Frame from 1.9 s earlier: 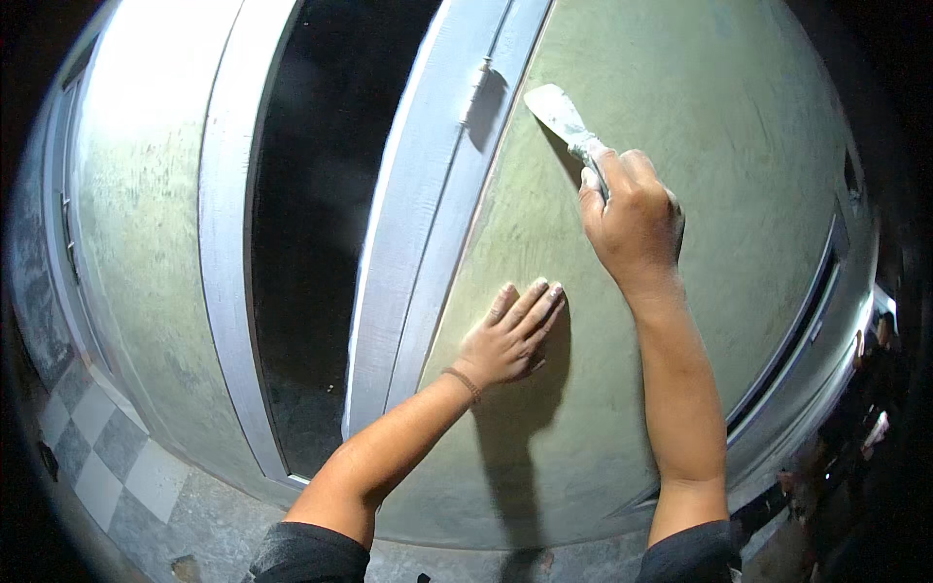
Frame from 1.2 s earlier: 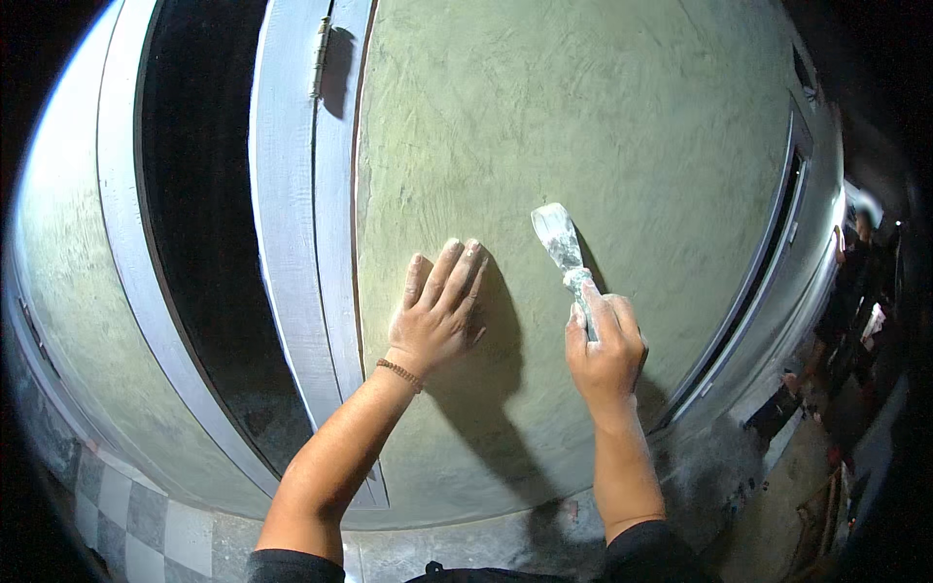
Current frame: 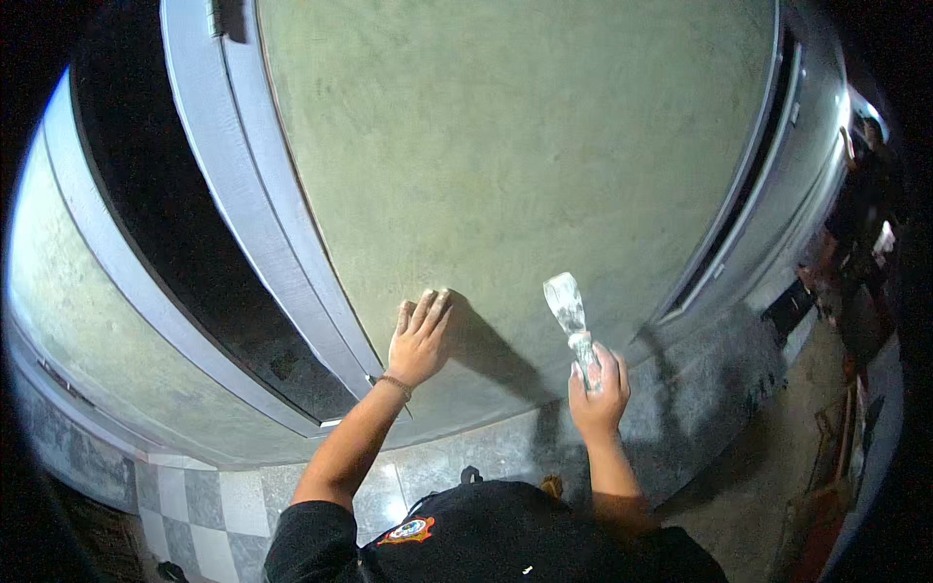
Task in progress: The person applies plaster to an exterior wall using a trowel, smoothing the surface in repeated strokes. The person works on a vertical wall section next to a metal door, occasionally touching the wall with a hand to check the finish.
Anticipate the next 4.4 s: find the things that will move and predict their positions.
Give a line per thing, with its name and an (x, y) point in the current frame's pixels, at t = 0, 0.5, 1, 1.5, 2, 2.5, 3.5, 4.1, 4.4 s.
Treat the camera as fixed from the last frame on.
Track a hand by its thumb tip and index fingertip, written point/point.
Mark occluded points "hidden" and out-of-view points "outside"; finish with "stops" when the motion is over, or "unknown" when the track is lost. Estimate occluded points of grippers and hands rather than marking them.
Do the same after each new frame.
metal putty knife: (576, 331) (583, 304) (593, 218) (601, 247) (599, 228) (604, 257) (548, 299) (516, 286) (538, 250)
left hand: (445, 344)/(448, 305) (452, 365)/(443, 324) (464, 331)/(450, 290) (457, 334)/(449, 291) (456, 339)/(448, 303) (466, 345)/(455, 314) (556, 312)/(560, 311) (520, 298)/(534, 295) (541, 260)/(553, 262)
right hand: (578, 370)/(596, 346) (586, 338)/(587, 328) (602, 233)/(591, 241) (610, 268)/(599, 273) (603, 256)/(593, 259) (613, 282)/(597, 282) (566, 337)/(571, 317) (539, 323)/(521, 314) (556, 294)/(535, 275)

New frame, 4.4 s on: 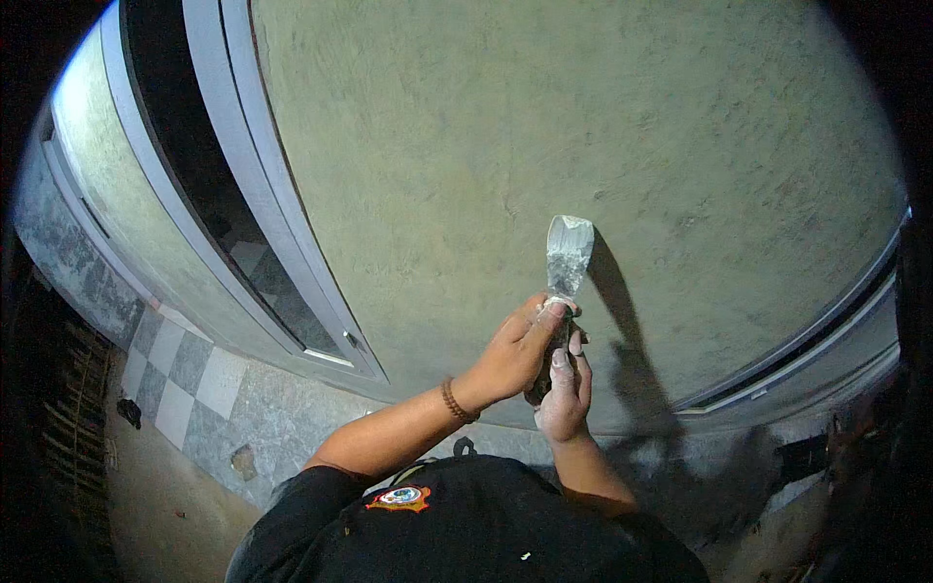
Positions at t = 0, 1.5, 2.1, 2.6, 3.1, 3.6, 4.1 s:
metal putty knife: (561, 293) (634, 339) (732, 325) (734, 321) (742, 321) (737, 328) (738, 318)
left hand: (555, 308)/(573, 314) (539, 330)/(551, 303) (637, 333)/(649, 309) (738, 327)/(736, 331) stops
right hand: (556, 353)/(547, 318) (616, 375)/(608, 369) (720, 363)/(712, 352) (723, 375)/(722, 340) (722, 388)/(705, 372) (714, 392)/(701, 379) (708, 388)/(697, 386)

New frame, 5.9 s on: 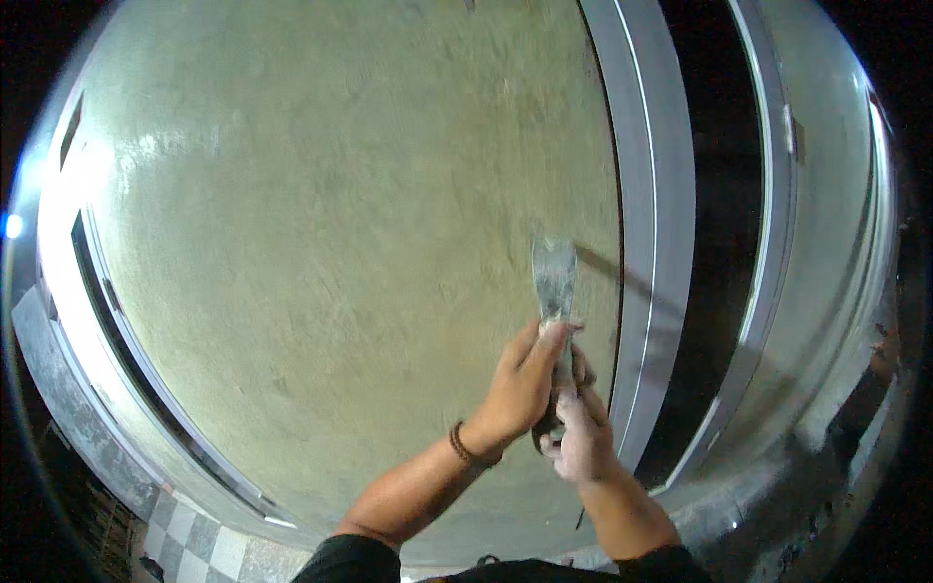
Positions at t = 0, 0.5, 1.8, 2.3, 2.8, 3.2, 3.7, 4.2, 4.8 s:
metal putty knife: (555, 316) (559, 413) (540, 16) (552, 12) (565, 2) (550, 7) (535, 14) (541, 11) (531, 5)
left hand: (556, 333)/(578, 340) (562, 431)/(577, 423) (480, 149)/(462, 99) (482, 149)/(463, 100) (482, 155)/(467, 96) (484, 158)/(465, 92) (535, 57)/(529, 19) (563, 56)/(553, 10) (559, 42)/(549, 6)
right hand: (553, 406)/(542, 373) (554, 470)/(549, 429) (586, 61)/(582, 29) (596, 42)/(592, 15) (609, 33)/(598, 1) (589, 41)/(588, 13) (581, 67)/(571, 29) (589, 59)/(582, 24) (583, 44)/(582, 20)

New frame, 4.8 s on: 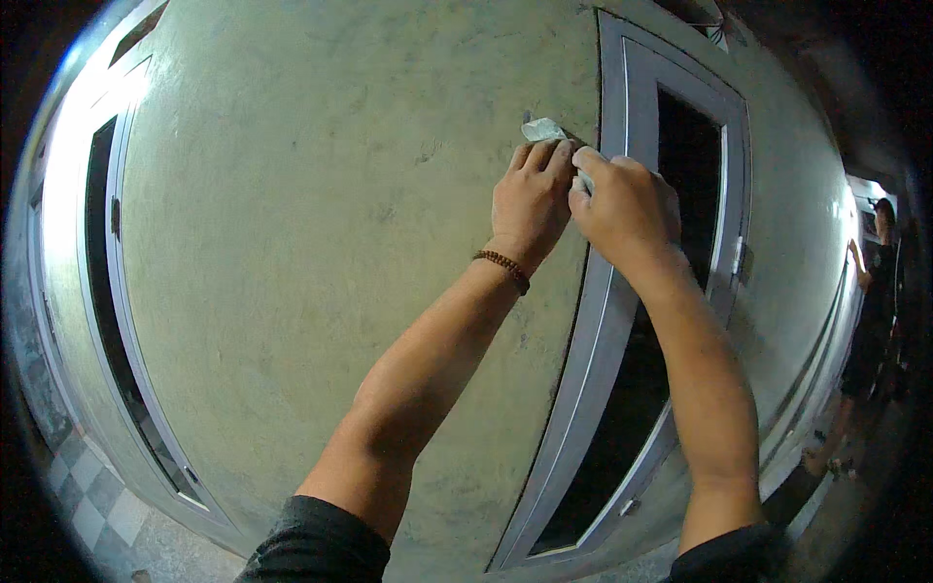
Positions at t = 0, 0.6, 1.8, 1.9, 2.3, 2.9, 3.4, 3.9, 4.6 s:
metal putty knife: (560, 143) (557, 147) (539, 158) (537, 156) (540, 147) (543, 153) (545, 149) (541, 164) (604, 169)
left hand: (567, 171)/(570, 145) (562, 178)/(565, 153) (541, 183)/(551, 165) (540, 179)/(546, 163) (536, 187)/(549, 169) (537, 184)/(552, 166) (539, 183)/(555, 167) (537, 193)/(551, 168) (525, 246)/(527, 204)
right hand: (581, 180)/(587, 163) (580, 191)/(584, 168) (555, 196)/(562, 177) (553, 198)/(561, 182) (559, 197)/(566, 181) (557, 199)/(566, 183) (564, 202)/(569, 181) (556, 212)/(560, 183) (608, 200)/(614, 186)

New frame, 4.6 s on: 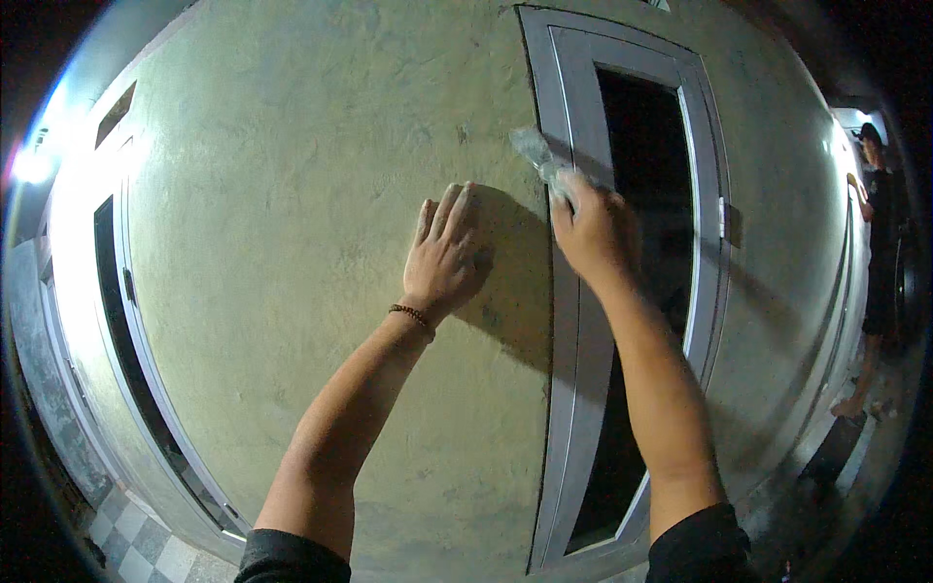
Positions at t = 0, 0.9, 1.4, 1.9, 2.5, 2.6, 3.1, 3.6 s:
metal putty knife: (547, 165) (547, 104) (554, 229) (573, 392) (574, 509) (555, 484) (538, 431) (540, 427)
left hand: (488, 256)/(482, 216) (488, 251)/(480, 208) (486, 312)/(480, 260) (436, 565)/(443, 555) (510, 522)/(518, 521) (529, 483)/(546, 480) (535, 422)/(553, 429) (533, 427)/(551, 433)
right hand: (556, 194)/(562, 179) (552, 120)/(563, 114) (570, 270)/(577, 247) outside (583, 537)/(589, 529) (570, 519)/(577, 506) (552, 477)/(541, 465) (548, 480)/(541, 467)

